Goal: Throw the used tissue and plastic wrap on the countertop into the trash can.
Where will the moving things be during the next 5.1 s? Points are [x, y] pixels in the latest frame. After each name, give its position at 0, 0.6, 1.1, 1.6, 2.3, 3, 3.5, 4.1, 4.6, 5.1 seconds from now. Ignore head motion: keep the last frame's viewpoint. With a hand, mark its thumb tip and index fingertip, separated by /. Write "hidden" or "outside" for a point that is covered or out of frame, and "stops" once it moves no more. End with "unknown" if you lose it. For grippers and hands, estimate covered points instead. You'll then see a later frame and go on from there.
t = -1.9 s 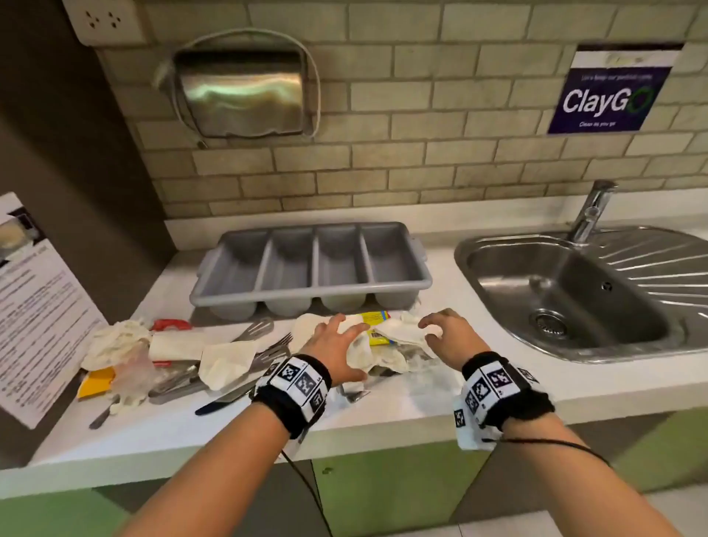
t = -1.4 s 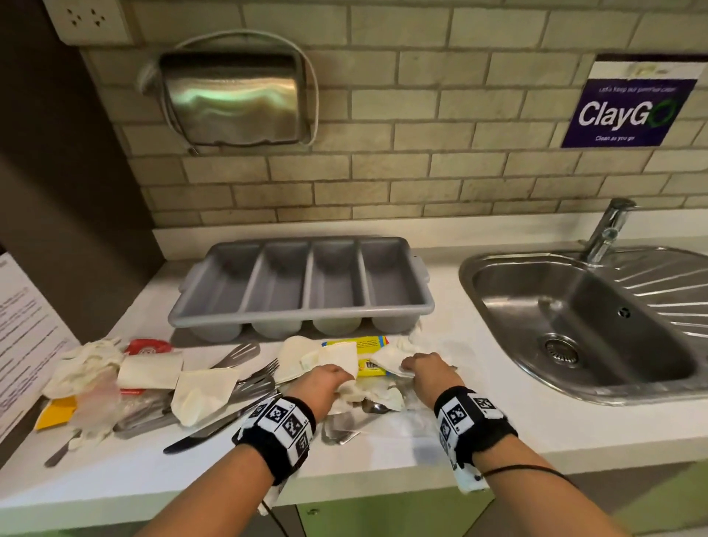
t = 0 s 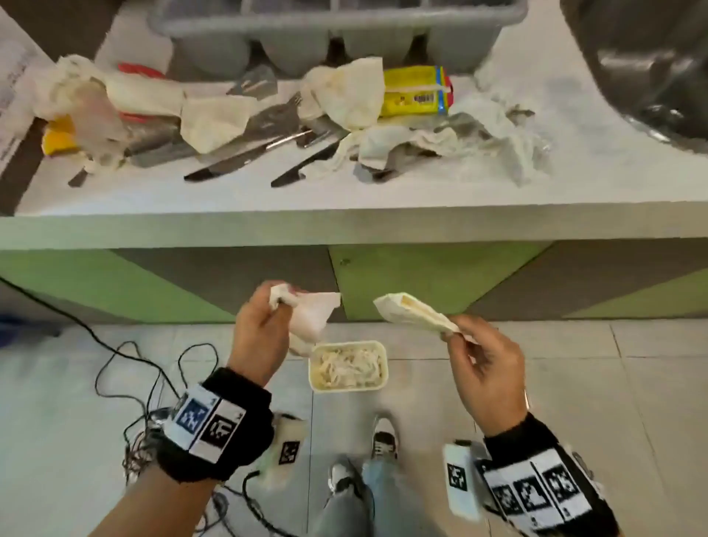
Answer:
white paper napkin: [309, 312] [329, 355] [347, 364] [347, 364] hidden hidden hidden hidden hidden hidden
folded white tissue: [413, 312] [359, 360] [367, 354] [367, 354] [367, 354] [367, 354] [367, 354] [367, 354] hidden hidden
crumpled white tissue: [396, 142] [396, 142] [396, 142] [396, 142] [434, 131] [474, 120] [469, 44] outside [308, 331] [335, 348]
clear plastic wrap bunched with tissue: [496, 131] [496, 131] [496, 131] [496, 131] [496, 131] [541, 87] [572, 51] [535, 54] [358, 350] [350, 351]
left hand: [286, 309]/[298, 306] [321, 359]/[325, 347] [335, 354]/[338, 346] [388, 265]/[400, 252] [477, 166]/[498, 101] [436, 131]/[448, 117] [426, 46]/[439, 31] [355, 18]/outside [293, 349]/[292, 333] [326, 352]/[330, 349]
right hand: [441, 338]/[428, 327] [371, 359]/[363, 354] [382, 367]/[372, 354] [475, 288]/[460, 264] [557, 120]/[583, 78] [572, 113]/[561, 108] [603, 91]/[584, 85] [540, 103]/[543, 82] [382, 359]/[382, 346] [364, 355]/[356, 350]

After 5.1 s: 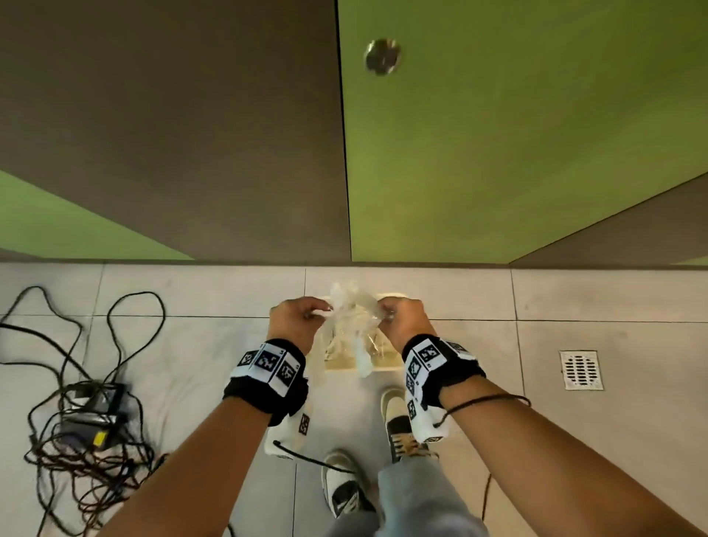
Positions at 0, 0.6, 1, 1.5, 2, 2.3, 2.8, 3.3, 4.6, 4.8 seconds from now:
crumpled white tissue: [335, 310] [355, 317] [350, 349] [350, 349] [350, 349] hidden hidden hidden hidden hidden
clear plastic wrap bunched with tissue: [361, 316] [364, 324] [381, 338] [381, 338] [381, 338] hidden hidden hidden hidden hidden
left hand: [318, 316]/[327, 312] [357, 335]/[344, 305] [345, 324]/[344, 308] unknown
right hand: [387, 321]/[372, 313] [365, 330]/[374, 310] [399, 334]/[393, 315] unknown

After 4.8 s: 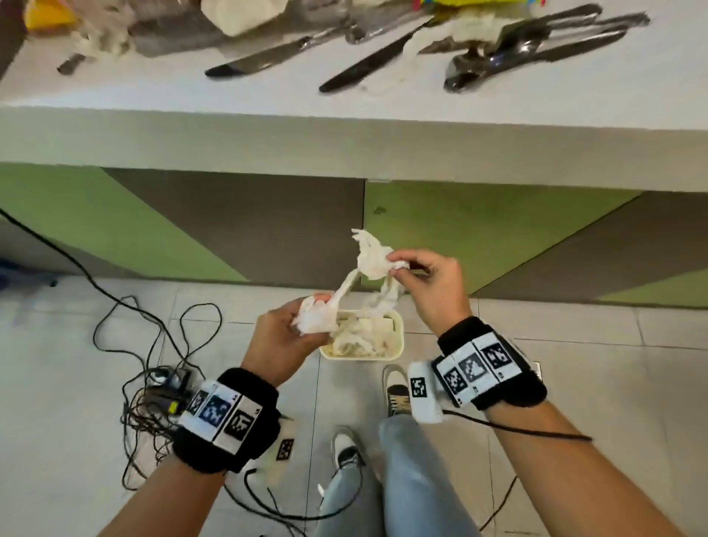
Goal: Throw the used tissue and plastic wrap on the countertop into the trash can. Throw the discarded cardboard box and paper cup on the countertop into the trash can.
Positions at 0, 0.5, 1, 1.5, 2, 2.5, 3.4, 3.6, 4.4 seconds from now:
stained white napkin: [320, 312] [347, 327] [354, 330] stops
torn crumpled tissue: [374, 260] [358, 325] [370, 332] [378, 330] [378, 330] [378, 330] [378, 330] [378, 330] hidden
rounded white tissue: outside outside outside outside outside outside outside outside [324, 312]
yellow wrapper with striped ends: outside outside outside outside outside outside outside outside [383, 312]
left hand: [333, 343]/[333, 302] [351, 331]/[343, 326] [354, 334]/[345, 312] [353, 260]/[364, 246] [333, 4]/outside outside outside outside [309, 315]/[314, 304]
right hand: [394, 270]/[385, 253] [367, 324]/[359, 323] [377, 337]/[370, 322] [450, 280]/[440, 260] [578, 20]/outside outside outside outside [413, 314]/[403, 306]

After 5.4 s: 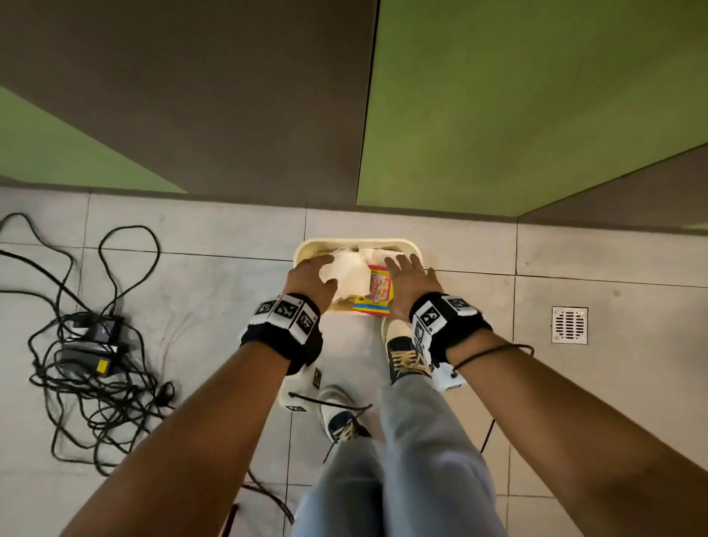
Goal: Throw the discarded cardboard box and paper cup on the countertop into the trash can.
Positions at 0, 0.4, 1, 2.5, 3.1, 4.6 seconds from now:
left hand: [333, 279]/[330, 257] [236, 132]/[292, 82] unknown
right hand: [386, 303]/[388, 258] [591, 226]/[555, 143] unknown

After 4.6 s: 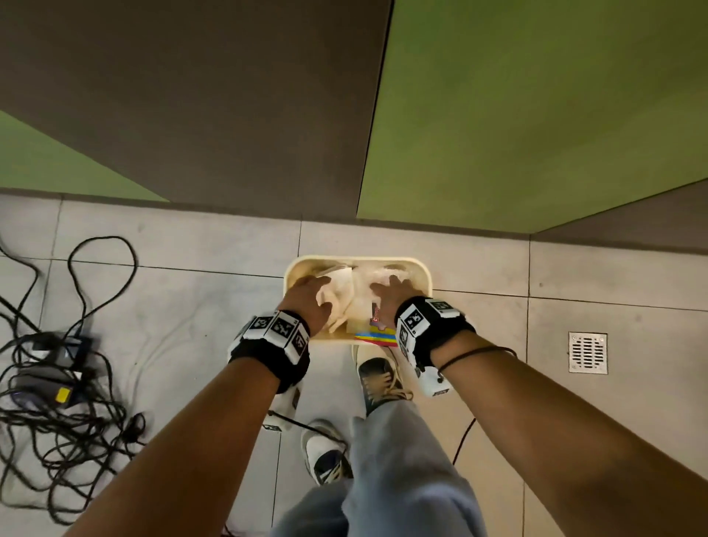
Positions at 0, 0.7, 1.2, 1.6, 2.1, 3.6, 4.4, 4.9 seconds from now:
cream folded napkin: [335, 292] [296, 422] [296, 422] hidden hidden hidden hidden hidden
clear plastic strip with tissue scrap: [374, 286] [571, 416] [571, 416] hidden hidden hidden hidden hidden
large crumpled tissue wad: hidden hidden hidden hidden hidden [313, 178] [344, 279] [327, 316]
white paper cup: hidden hidden hidden hidden hidden [516, 219] [383, 291] [449, 303]

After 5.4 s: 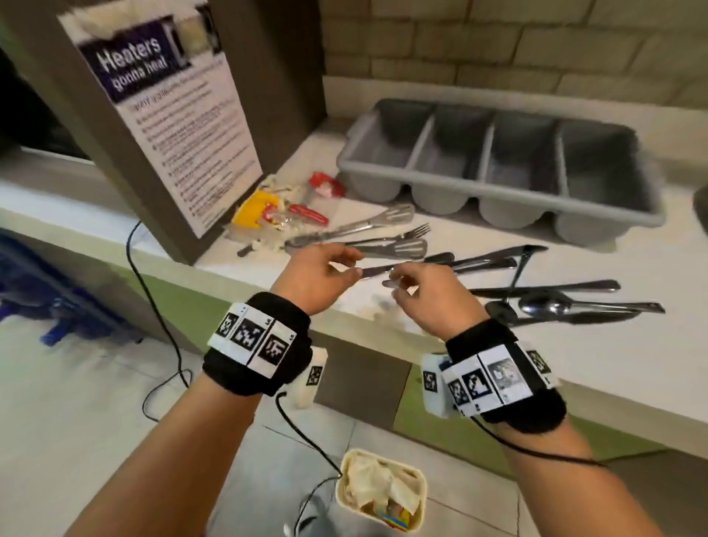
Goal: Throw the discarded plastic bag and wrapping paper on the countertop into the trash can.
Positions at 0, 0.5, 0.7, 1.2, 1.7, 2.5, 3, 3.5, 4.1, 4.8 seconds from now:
clear plastic bag with red print: [308, 207] [308, 207] [295, 211] [302, 201] [316, 206] [327, 197] [338, 188] [347, 189] [383, 293] [391, 461]
small crumpled tissue scraps: [269, 233] [269, 233] [269, 233] [269, 233] [281, 210] [284, 182] [287, 156] [290, 130] [337, 252] [371, 438]
left hand: [359, 271]/[365, 258] [257, 232]/[264, 200] [266, 251]/[276, 220] [247, 213]/[260, 212] [293, 219]/[294, 206] [284, 188]/[291, 186] [295, 191]/[294, 181] [294, 135]/[296, 132] [354, 271]/[342, 256] [371, 451]/[367, 438]
right hand: [392, 292]/[385, 278] [298, 227]/[309, 200] [282, 242]/[293, 205] [305, 219]/[304, 209] [335, 189]/[325, 177] [356, 192]/[348, 179] [352, 185]/[342, 159] [364, 188]/[358, 170] [401, 300]/[400, 278] [402, 463]/[401, 454]

